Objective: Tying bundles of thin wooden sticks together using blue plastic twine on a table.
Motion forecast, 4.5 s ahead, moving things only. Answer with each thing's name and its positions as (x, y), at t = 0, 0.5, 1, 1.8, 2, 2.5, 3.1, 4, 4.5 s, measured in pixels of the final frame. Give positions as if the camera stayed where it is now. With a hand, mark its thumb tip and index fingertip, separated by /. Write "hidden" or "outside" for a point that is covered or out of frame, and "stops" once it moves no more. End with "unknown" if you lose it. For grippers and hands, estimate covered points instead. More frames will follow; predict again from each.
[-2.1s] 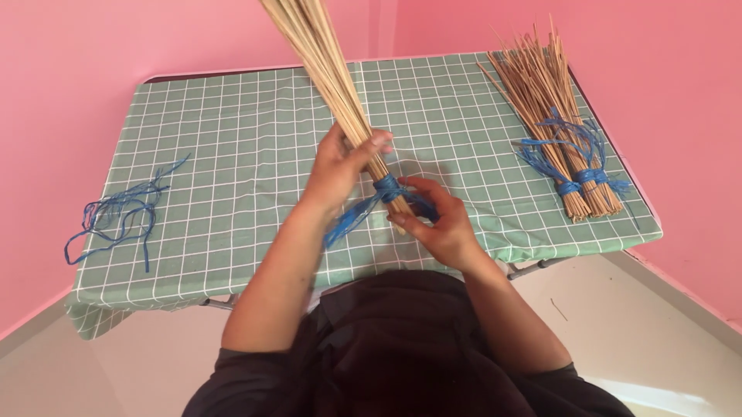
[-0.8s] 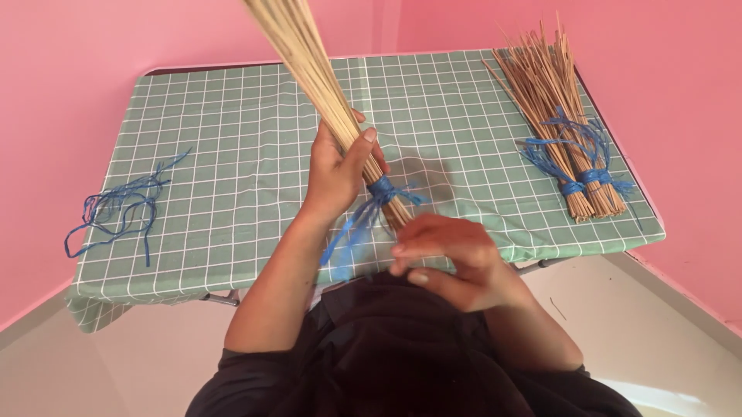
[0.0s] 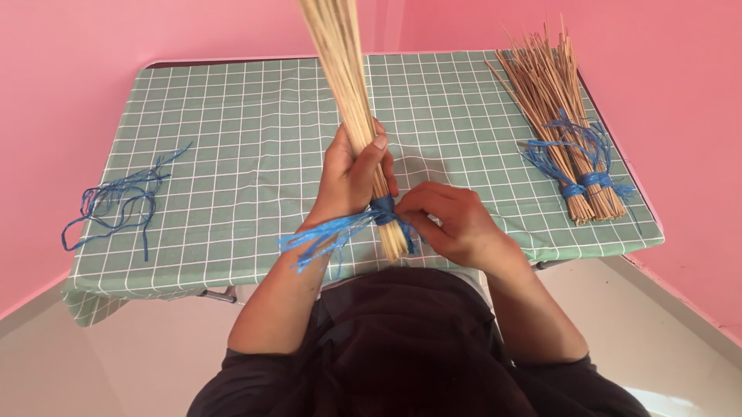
bundle of thin wooden sticks: (355, 110) (365, 117) (345, 102) (315, 97) (308, 95) (296, 94) (255, 81) (330, 113) (335, 113)
blue plastic twine: (383, 211) (386, 214) (383, 191) (389, 185) (389, 186) (382, 191) (400, 195) (408, 193) (408, 193)
left hand: (383, 140)/(383, 134) (384, 138)/(389, 132) (371, 117)/(372, 113) (347, 124)/(350, 116) (354, 125)/(351, 116) (349, 123)/(346, 116) (317, 116)/(314, 108) (358, 172)/(354, 182) (363, 174)/(353, 190)
right hand: (405, 208)/(396, 212) (409, 227)/(408, 222) (402, 201)/(403, 195) (468, 165)/(436, 165) (480, 153)/(461, 141) (359, 183)/(366, 141) (398, 182)/(413, 147) (330, 225)/(340, 199) (339, 225)/(347, 217)

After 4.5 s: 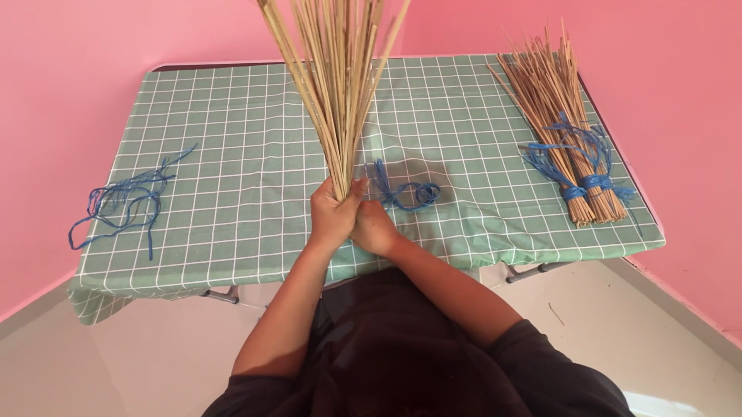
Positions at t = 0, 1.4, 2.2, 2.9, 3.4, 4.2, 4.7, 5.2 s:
bundle of thin wooden sticks: (337, 116) (211, 111) (230, 161) (233, 167) stops
bundle of thin wooden sticks: (573, 130) (573, 130) (573, 130) (573, 130) (571, 123) (626, 77) (534, 71) (305, 77)
blue plastic twine: (596, 180) (596, 180) (596, 180) (591, 173) (593, 165) (645, 140) (539, 142) (436, 168)
left hand: (365, 175)/(356, 191) (234, 164)/(217, 152) (232, 194)/(212, 194) (347, 227)/(330, 205) (347, 228)/(328, 204) (347, 226)/(328, 201) (377, 207)/(369, 178) (412, 152)/(419, 116)
right hand: (341, 226)/(349, 219) (369, 216)/(376, 192) (505, 178)/(507, 167) (591, 189)/(601, 181) (606, 181)/(618, 158) (627, 157)/(695, 107) (505, 161)/(580, 123) (436, 170)/(471, 136)

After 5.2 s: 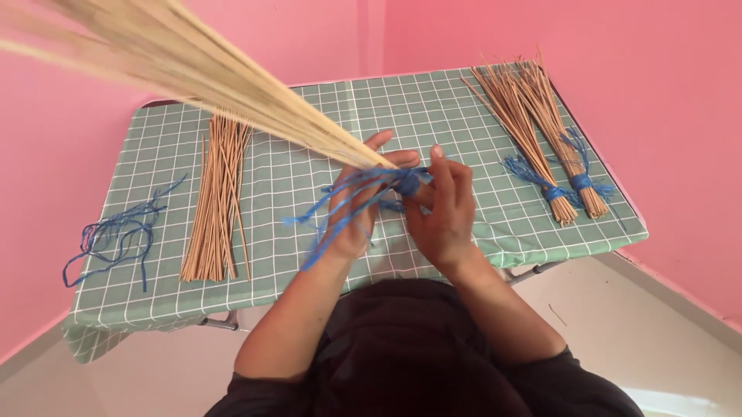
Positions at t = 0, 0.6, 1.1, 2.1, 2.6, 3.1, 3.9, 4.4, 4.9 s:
bundle of thin wooden sticks: (272, 107) (238, 119) (242, 124) (270, 130) (283, 129) (286, 132) (276, 132) (278, 128) (263, 132)
blue plastic twine: (400, 182) (359, 186) (358, 190) (369, 204) (370, 207) (375, 206) (391, 179) (358, 186) (358, 190)
left hand: (381, 168)/(387, 133) (341, 159)/(345, 154) (343, 171)/(345, 166) (367, 179)/(369, 175) (359, 178)/(364, 175) (353, 175)/(360, 181) (337, 172)/(342, 175) (341, 166)/(352, 171) (336, 165)/(345, 167)
right hand: (411, 183)/(438, 148) (452, 188)/(470, 154) (385, 188)/(380, 179) (387, 199)/(388, 191) (393, 201)/(388, 195) (407, 198)/(397, 178) (495, 141)/(447, 129) (425, 192)/(433, 176) (358, 213)/(372, 198)

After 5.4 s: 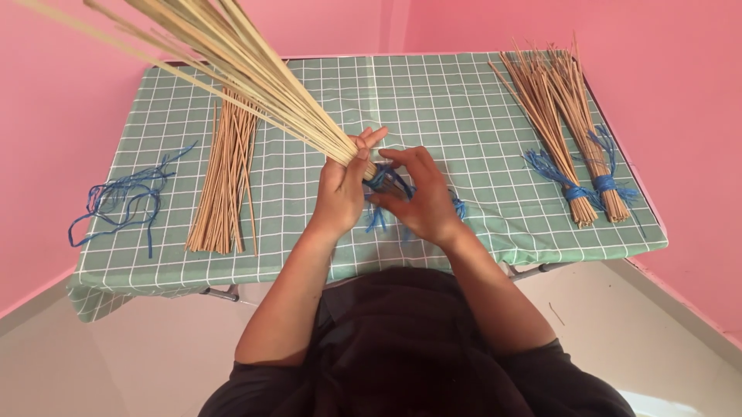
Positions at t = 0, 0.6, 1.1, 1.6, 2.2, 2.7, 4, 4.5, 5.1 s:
bundle of thin wooden sticks: (290, 107) (298, 105) (307, 104) (304, 102) (272, 99) (308, 94) (230, 151) hidden hidden
blue plastic twine: (383, 180) (388, 183) (392, 189) (395, 192) (399, 202) (398, 192) stops
bundle of thin wooden sticks: (548, 137) (548, 137) (548, 137) (548, 137) (548, 137) (548, 137) (548, 137) (548, 137) (541, 118)
blue plastic twine: (573, 191) (573, 191) (573, 191) (573, 191) (573, 191) (573, 191) (573, 191) (573, 191) (559, 176)
left hand: (363, 149)/(371, 152) (370, 152)/(377, 158) (375, 153)/(384, 159) (376, 156)/(382, 159) (353, 141)/(360, 146) (337, 148)/(343, 156) (237, 184)/(210, 183) (341, 206)/(331, 193) (352, 222)/(341, 205)
right hand: (374, 199)/(382, 152) (368, 196)/(379, 155) (365, 199)/(375, 172) (370, 199)/(379, 170) (374, 198)/(382, 173) (397, 193)/(412, 161) (459, 212)/(472, 190) (528, 196)/(537, 188) (550, 187)/(569, 163)

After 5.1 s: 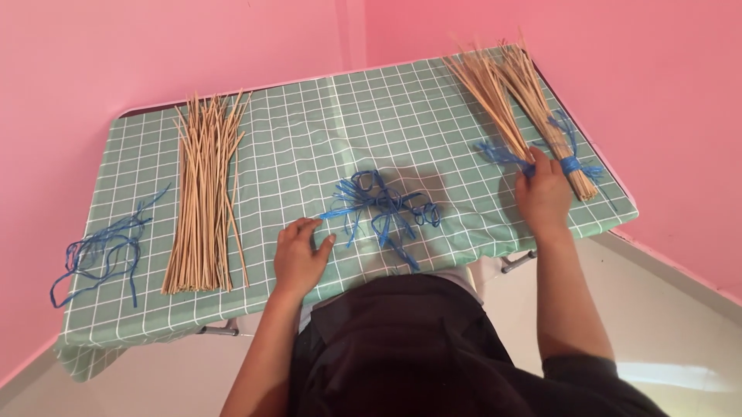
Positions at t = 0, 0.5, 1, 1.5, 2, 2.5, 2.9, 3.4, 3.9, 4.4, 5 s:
bundle of thin wooden sticks: (496, 114) (429, 98) (328, 107) (271, 114) (327, 111) (333, 116) (356, 116) (344, 118) (345, 120) (353, 125) (331, 120)
blue plastic twine: (522, 166) (470, 180) (385, 197) (351, 197) (351, 201) (345, 209) (345, 214) (350, 204) (346, 204) (361, 211) (339, 217)
left hand: (333, 239)/(321, 224) (333, 246)/(324, 226) (376, 201)/(378, 193) (343, 183)/(353, 173) (336, 188)/(359, 188) (386, 218)/(364, 193) (381, 207)/(369, 207) (395, 213)/(379, 207) (381, 205)/(382, 187) (388, 218)/(375, 208) (354, 188)/(354, 186)
right hand: (520, 176)/(533, 151) (461, 188)/(483, 156) (374, 202)/(406, 171) (373, 203)/(375, 193) (373, 198)/(374, 196) (385, 199)/(375, 190) (372, 210)/(366, 207) (383, 192)/(377, 190) (392, 197)/(391, 189) (399, 235)/(398, 206) (407, 156)/(420, 111)

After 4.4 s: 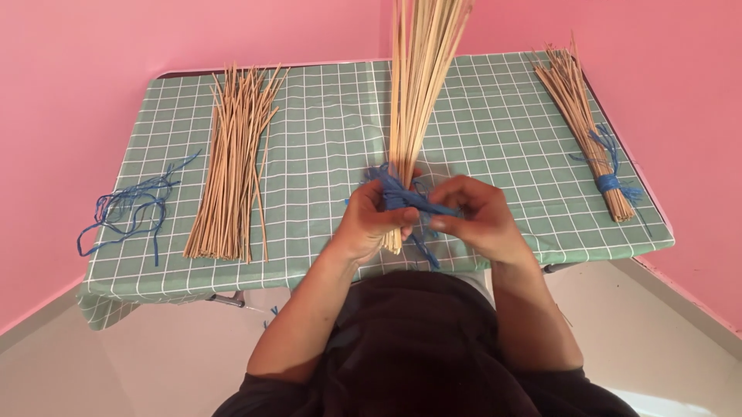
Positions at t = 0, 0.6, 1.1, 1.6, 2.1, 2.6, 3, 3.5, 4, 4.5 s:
bundle of thin wooden sticks: (413, 110) (385, 103) (446, 92) (476, 91) (463, 105) (498, 100) (512, 109) (503, 111) (523, 104) (524, 106)
blue plastic twine: (406, 199) (383, 202) (397, 210) (400, 187) (414, 231) (415, 211) (417, 217) (420, 225) (409, 200) (410, 200)
left hand: (426, 211)/(412, 200) (391, 176)/(391, 174) (428, 213)/(408, 175) (335, 156)/(286, 157) (342, 169)/(368, 152) (401, 218)/(401, 208) (374, 202)/(401, 184) (408, 211)/(412, 203) (370, 171)/(373, 159) (423, 213)/(419, 192)
right hand: (430, 230)/(433, 200) (450, 151)/(471, 106) (397, 121)/(397, 93) (422, 101)/(432, 81) (423, 153)/(412, 117) (436, 139)/(433, 101) (461, 175)/(451, 122) (442, 187)/(423, 140) (454, 134)/(458, 91) (442, 126)/(455, 103)

